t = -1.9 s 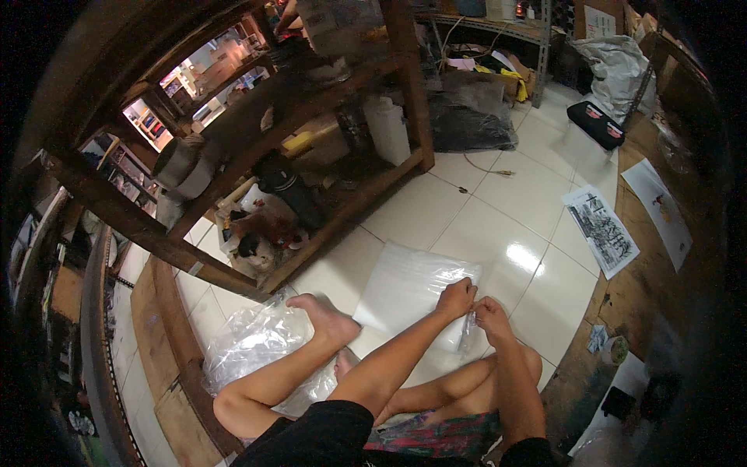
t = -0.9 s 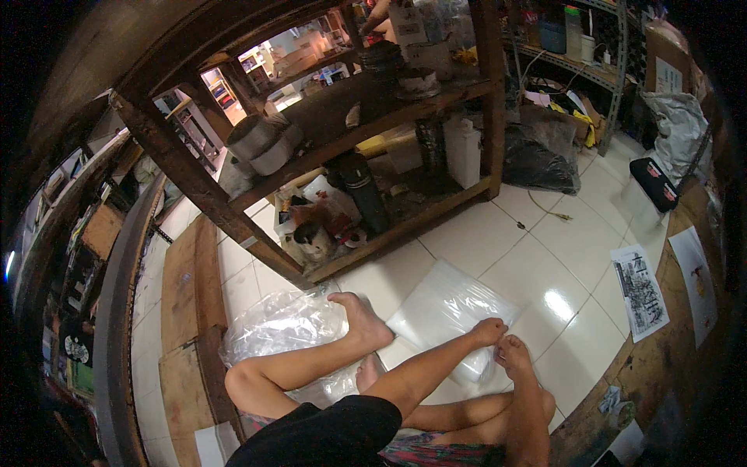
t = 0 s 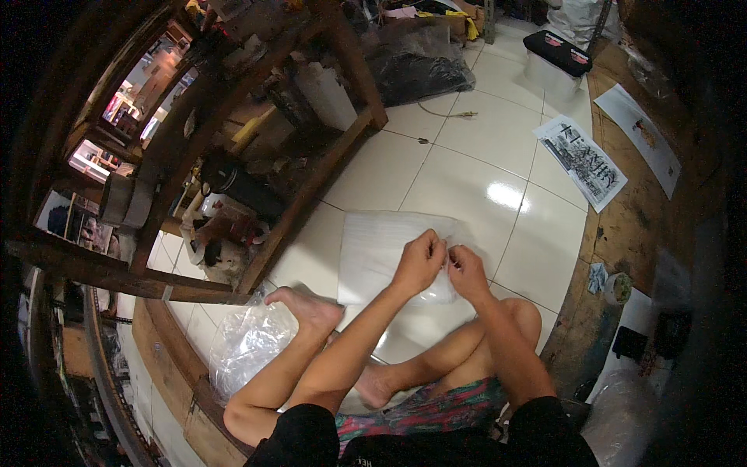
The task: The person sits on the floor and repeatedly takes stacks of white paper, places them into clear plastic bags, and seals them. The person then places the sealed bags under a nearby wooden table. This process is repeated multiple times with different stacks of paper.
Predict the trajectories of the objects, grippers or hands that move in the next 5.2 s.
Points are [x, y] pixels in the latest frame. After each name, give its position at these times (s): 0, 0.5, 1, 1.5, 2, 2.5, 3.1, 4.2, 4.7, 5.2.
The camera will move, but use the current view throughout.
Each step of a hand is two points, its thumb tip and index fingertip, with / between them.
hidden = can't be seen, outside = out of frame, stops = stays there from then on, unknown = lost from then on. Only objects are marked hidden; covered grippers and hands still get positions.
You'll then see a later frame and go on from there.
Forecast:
clear plastic bag: [394, 255] [408, 262] [419, 263] [408, 264] [290, 271] [218, 355] [245, 351] stops
stack of white sheets: [392, 257] [408, 263] [418, 262] [412, 265] [454, 254] stops
left hand: [446, 241]/[439, 252] [366, 244]/[355, 241] [351, 271]/[355, 273] [348, 269]/[352, 270] [199, 278]/[208, 282] [165, 386]/[170, 387] [345, 325]/[328, 304] [430, 296]/[395, 279] stops
right hand: [448, 261]/[452, 251] [443, 259]/[460, 251] [452, 256]/[468, 237] [447, 259]/[451, 245] [491, 248]/[495, 238] [493, 242]/[501, 233] [462, 241]/[448, 197] [464, 226]/[454, 204] [463, 229]/[453, 205] [467, 234]/[457, 217]

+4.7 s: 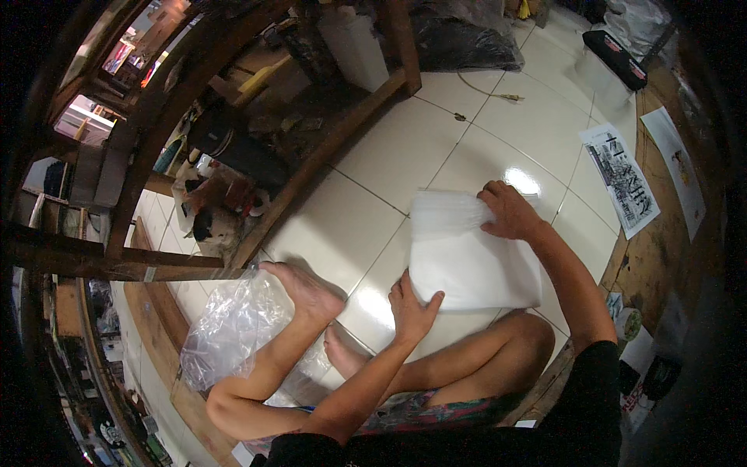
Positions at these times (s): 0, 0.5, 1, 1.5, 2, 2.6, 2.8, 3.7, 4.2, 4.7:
stack of white sheets: [473, 252] [474, 253] [474, 252] [472, 250] [472, 250] [469, 252] [469, 252] [467, 256] [452, 292] [324, 408]
bundle of white sheets: hidden hidden hidden hidden hidden hidden hidden [469, 240] [470, 229] [515, 256]
right hand: [488, 227]/[482, 197] [492, 232]/[484, 211] [492, 229]/[482, 201] [489, 239]/[481, 222] [490, 233]/[483, 209] [489, 239]/[481, 227] [488, 240]/[479, 225] [498, 242]/[487, 215] [512, 244]/[509, 217] [580, 284]/[583, 227]

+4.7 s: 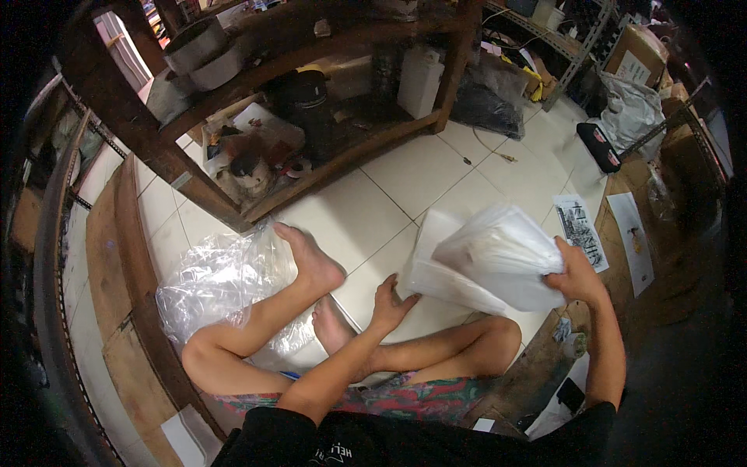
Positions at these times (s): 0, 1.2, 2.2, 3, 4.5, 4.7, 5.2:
bundle of white sheets: [500, 257] [400, 329] [410, 278] [402, 269] [385, 260] [401, 258] [384, 268]
left hand: [418, 298]/[395, 276] [372, 325]/[351, 300] [377, 295]/[367, 284] [381, 283]/[373, 274] [358, 278]/[341, 268] [367, 282]/[347, 257] [360, 292]/[346, 285]
right hand: [546, 280]/[550, 243] [440, 339]/[445, 318] [440, 276]/[443, 262] [426, 279]/[438, 262] [381, 299]/[401, 275] [384, 292]/[405, 273] [382, 303]/[391, 284]

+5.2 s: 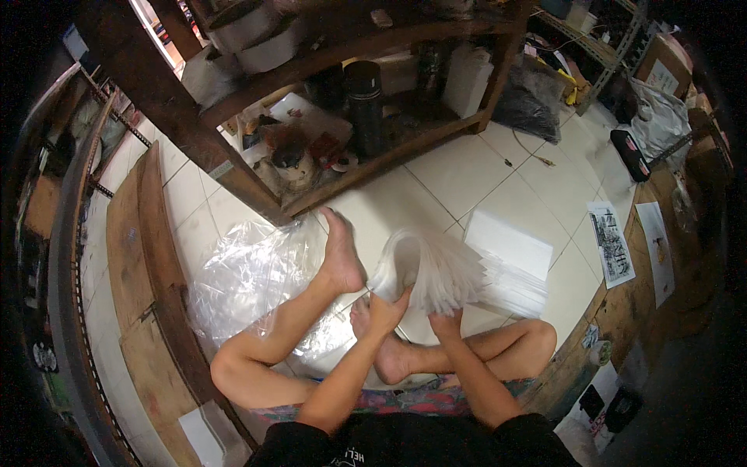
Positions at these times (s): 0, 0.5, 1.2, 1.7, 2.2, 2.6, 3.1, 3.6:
bundle of white sheets: [430, 267] [436, 268] [448, 260] [428, 270] [430, 268] [435, 274] [435, 271] [431, 268]
left hand: [408, 292]/[392, 283] [414, 283]/[390, 275] [410, 288]/[392, 252] [398, 282]/[383, 276] [401, 284]/[388, 266] [398, 288]/[387, 274] [401, 286]/[390, 273] [398, 300]/[385, 285]

